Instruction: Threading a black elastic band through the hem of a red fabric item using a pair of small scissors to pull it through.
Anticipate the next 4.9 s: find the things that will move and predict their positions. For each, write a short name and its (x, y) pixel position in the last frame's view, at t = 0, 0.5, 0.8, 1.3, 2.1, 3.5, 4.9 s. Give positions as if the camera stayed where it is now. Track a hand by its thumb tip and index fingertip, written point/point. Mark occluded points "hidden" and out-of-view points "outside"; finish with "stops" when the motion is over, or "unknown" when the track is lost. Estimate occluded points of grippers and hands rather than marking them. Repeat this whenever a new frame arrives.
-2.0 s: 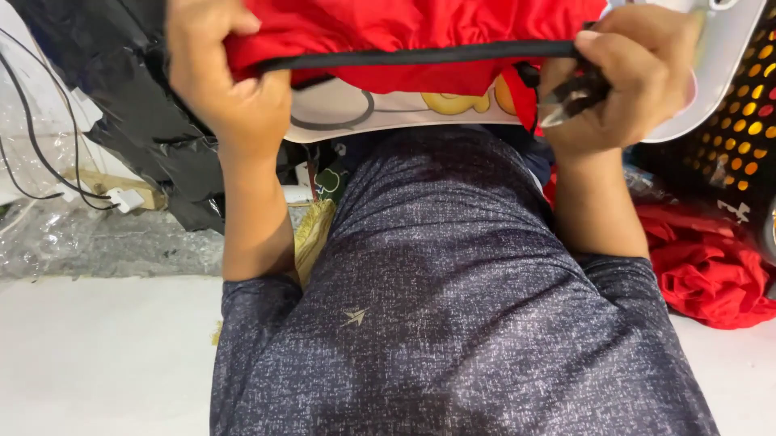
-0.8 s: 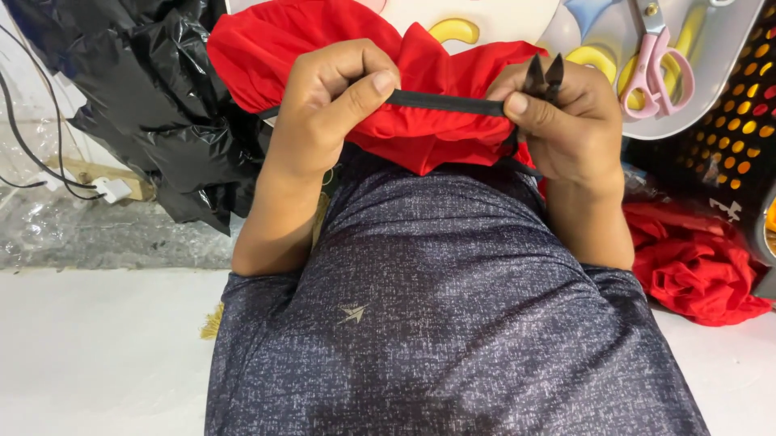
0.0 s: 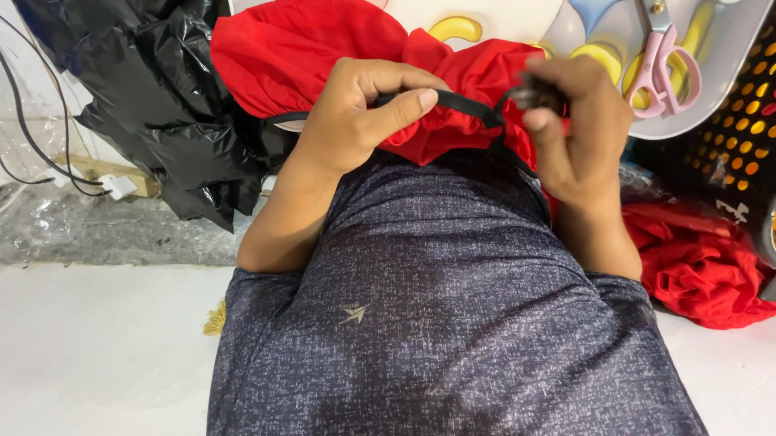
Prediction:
red fabric item with black elastic trim: (406, 73) (404, 71) (409, 72) (404, 64) (407, 63) (420, 69) (425, 75)
small black thread snips: (537, 94) (527, 93) (499, 133) (501, 156) (535, 135) (495, 126) (518, 104)
left hand: (429, 102)/(447, 96) (435, 100)/(451, 105) (423, 125)/(454, 107) (385, 70)/(374, 97) (398, 68)/(394, 61) (441, 102)/(448, 84) (420, 112)/(431, 109)
right hand: (522, 105)/(537, 65) (506, 95)/(528, 74) (446, 124)/(473, 92) (507, 90)/(515, 110) (515, 71)/(530, 77) (456, 94)/(465, 74) (463, 111)/(480, 62)

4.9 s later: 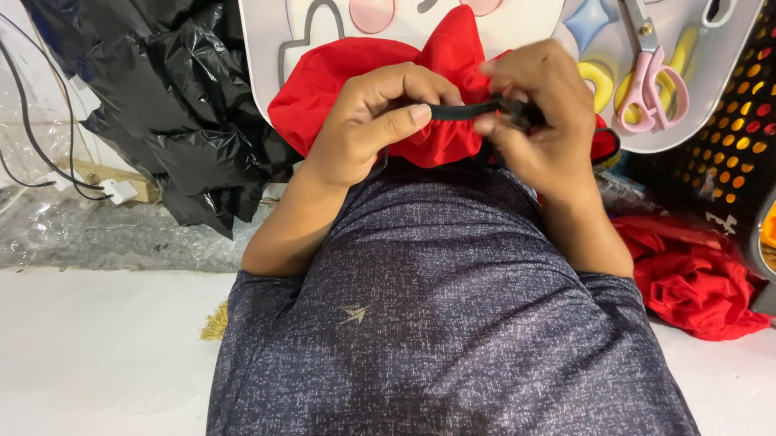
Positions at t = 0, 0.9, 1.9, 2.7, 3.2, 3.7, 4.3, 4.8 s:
red fabric item with black elastic trim: (430, 82) (436, 81) (433, 83) (433, 76) (431, 42) (425, 35) (426, 47) (434, 53)
small black thread snips: (519, 113) (560, 85) (583, 60) (519, 110) (536, 45) (541, 106) (507, 136) (521, 139)
left hand: (425, 118)/(436, 115) (452, 116)/(462, 108) (395, 104)/(395, 109) (402, 72)/(416, 66) (333, 4)/(309, 39) (390, 49)/(365, 71) (371, 74)/(362, 109) (375, 74)/(364, 112)
right hand: (466, 118)/(483, 72) (529, 112)/(566, 55) (527, 80)/(541, 62) (501, 68)/(502, 73) outside (497, 72)/(525, 65) (521, 80)/(527, 93) (532, 78)/(535, 98)

